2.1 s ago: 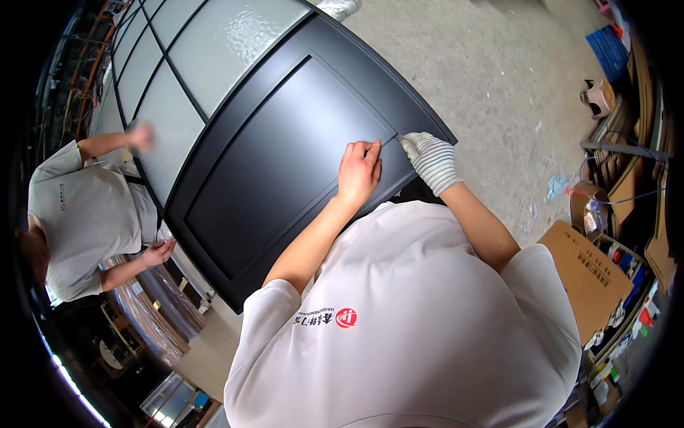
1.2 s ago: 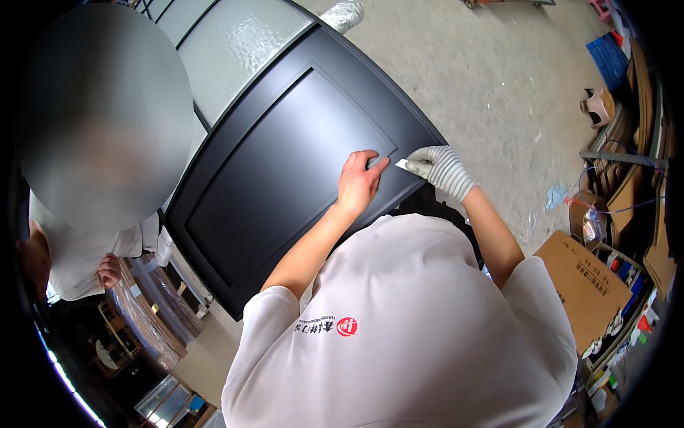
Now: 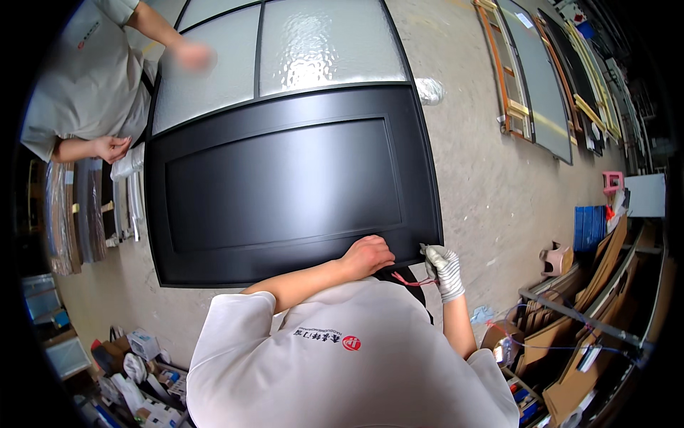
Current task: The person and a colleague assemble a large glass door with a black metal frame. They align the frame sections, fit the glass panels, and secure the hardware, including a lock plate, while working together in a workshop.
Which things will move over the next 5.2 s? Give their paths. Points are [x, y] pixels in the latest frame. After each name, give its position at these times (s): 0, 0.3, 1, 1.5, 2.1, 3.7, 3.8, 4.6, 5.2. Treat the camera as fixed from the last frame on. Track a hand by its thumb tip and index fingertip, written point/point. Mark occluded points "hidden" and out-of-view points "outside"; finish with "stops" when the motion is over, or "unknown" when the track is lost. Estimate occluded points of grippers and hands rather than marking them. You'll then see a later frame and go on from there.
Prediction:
small metal scraper blade with red cord: [426, 251] [456, 233] [488, 201] [481, 186] [452, 118] [340, 66] [325, 70] [323, 72] [344, 34]
left hand: [391, 264]/[392, 259] [421, 247]/[425, 240] [402, 251]/[378, 242] [401, 194]/[398, 195] [417, 115]/[394, 99] [412, 88]/[395, 98] [412, 86]/[396, 98] unknown
right hand: [428, 249]/[422, 253] [464, 222]/[454, 231] [495, 199]/[492, 204] [485, 184]/[485, 190] [459, 114]/[458, 118] [347, 53]/[341, 58] [332, 57]/[327, 61] [332, 60]/[326, 63] [355, 29]/[342, 27]

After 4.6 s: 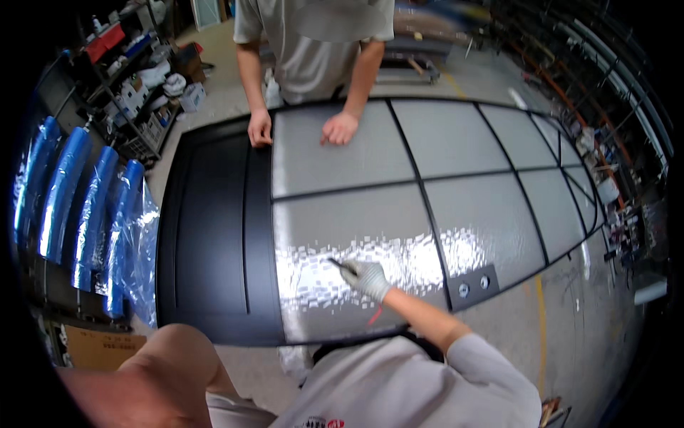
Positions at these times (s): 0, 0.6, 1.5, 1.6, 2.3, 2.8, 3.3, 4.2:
small metal scraper blade with red cord: [342, 266] [402, 286] [430, 305] [430, 305] [430, 305] [430, 305] [430, 305] [412, 288]
right hand: [343, 273]/[345, 268] [402, 297]/[406, 282] outside outside outside outside outside [416, 294]/[418, 279]

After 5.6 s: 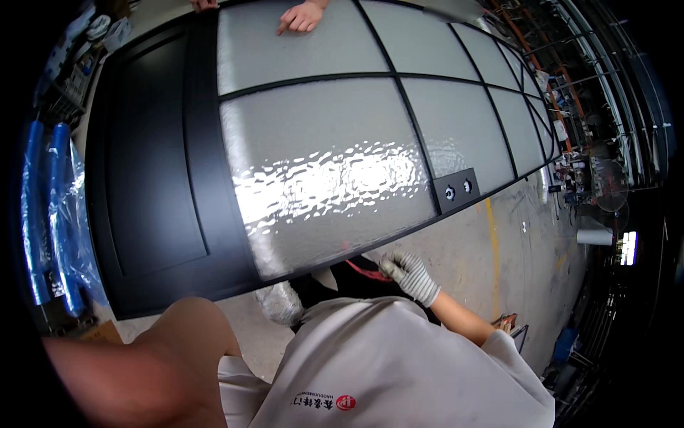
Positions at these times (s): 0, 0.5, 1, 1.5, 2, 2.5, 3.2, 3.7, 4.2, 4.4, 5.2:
small metal scraper blade with red cord: [379, 261] [423, 259] [489, 185] [483, 198] [478, 198] stops
right hand: [383, 263]/[382, 269] [426, 263]/[422, 264] [489, 186]/[487, 186] [481, 196]/[479, 195] [476, 202]/[474, 200] [470, 202]/[472, 199] [469, 198]/[470, 200] [471, 196]/[471, 198] [474, 201]/[470, 199] [475, 200]/[470, 198] [471, 196]/[467, 196]

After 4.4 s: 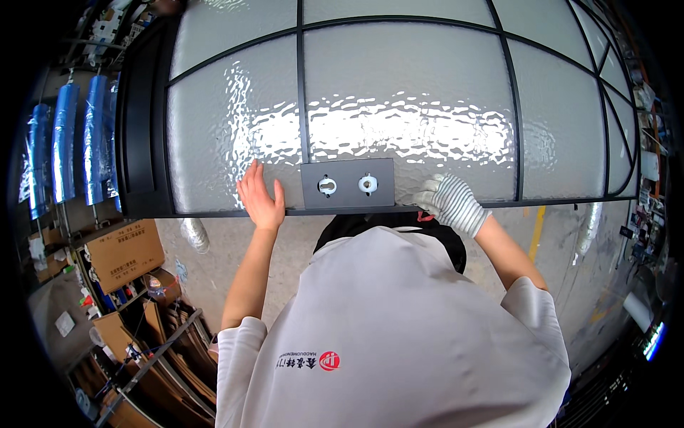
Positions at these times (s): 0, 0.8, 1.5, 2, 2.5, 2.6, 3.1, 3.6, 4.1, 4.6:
small metal scraper blade with red cord: [409, 204] [406, 203] [406, 202] [402, 203] [405, 202] [403, 202] [401, 202] [405, 202] [399, 206] [441, 120]
right hand: [418, 205]/[414, 200] [412, 197]/[415, 195] [413, 197]/[425, 198] [407, 197]/[418, 197] [411, 198]/[414, 194] [408, 199]/[411, 195] [409, 202]/[413, 198] [411, 198]/[419, 197] [400, 210]/[408, 208] [441, 115]/[447, 124]

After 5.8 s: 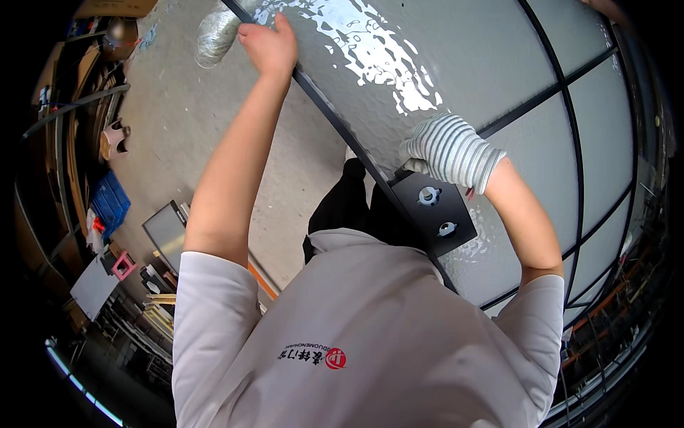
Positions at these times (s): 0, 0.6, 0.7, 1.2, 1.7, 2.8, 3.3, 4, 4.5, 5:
small metal scraper blade with red cord: [402, 171] [396, 172] [394, 173] [399, 178] [394, 179] stops
right hand: [413, 161]/[410, 158] [403, 169]/[406, 161] [400, 169]/[403, 162] [407, 169]/[412, 166] [405, 172]/[407, 167] [399, 173]/[406, 171] [396, 175]/[399, 164] [399, 172]/[406, 163] [399, 167]/[402, 162] [406, 169]/[407, 164]

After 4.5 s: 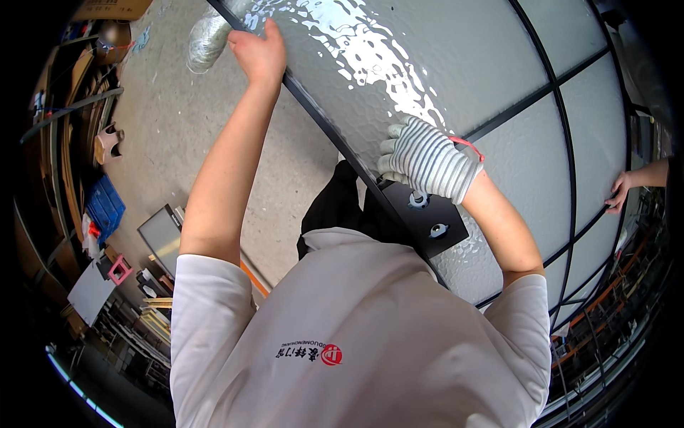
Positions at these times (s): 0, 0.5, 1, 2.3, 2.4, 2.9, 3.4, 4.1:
right hand: [389, 170]/[392, 166] [396, 172]/[397, 167] [398, 168]/[404, 171] [394, 175]/[399, 170] [392, 179]/[397, 174] [389, 180]/[397, 171] [391, 173]/[398, 167] [390, 185]/[395, 175]

